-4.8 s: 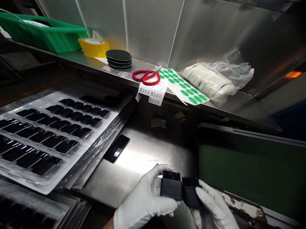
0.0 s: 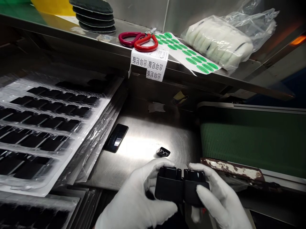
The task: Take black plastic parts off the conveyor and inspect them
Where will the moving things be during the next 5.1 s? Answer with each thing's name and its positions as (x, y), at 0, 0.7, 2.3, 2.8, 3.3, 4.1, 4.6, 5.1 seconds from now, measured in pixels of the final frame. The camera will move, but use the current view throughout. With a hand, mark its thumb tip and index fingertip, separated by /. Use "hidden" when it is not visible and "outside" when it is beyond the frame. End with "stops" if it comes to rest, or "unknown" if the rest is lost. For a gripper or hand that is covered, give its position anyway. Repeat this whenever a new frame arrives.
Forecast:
black plastic parts: (170, 184) (151, 167) (163, 155) (160, 148) (169, 144) stops
black plastic parts: hidden (174, 169) (176, 152) (174, 169) (173, 162) stops
black plastic part: (163, 152) (163, 152) (163, 152) (171, 153) (175, 154) (172, 156) (173, 155) (176, 155)
left hand: (179, 210)/(182, 182) (158, 172)/(157, 163) (168, 162)/(167, 147) (165, 153)/(165, 147) (171, 143)/(171, 139) stops

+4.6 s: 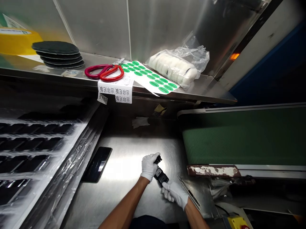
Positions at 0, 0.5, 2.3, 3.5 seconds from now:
black plastic parts: (157, 160) (158, 160) hidden (154, 174)
black plastic part: (159, 173) (160, 172) hidden (163, 178)
left hand: (160, 159)/(159, 156) (161, 160)/(159, 156) (166, 184)/(158, 171) (158, 182)/(156, 168)
right hand: (160, 181)/(160, 188) (164, 177)/(164, 177) (157, 184)/(159, 177) (164, 184)/(164, 174)

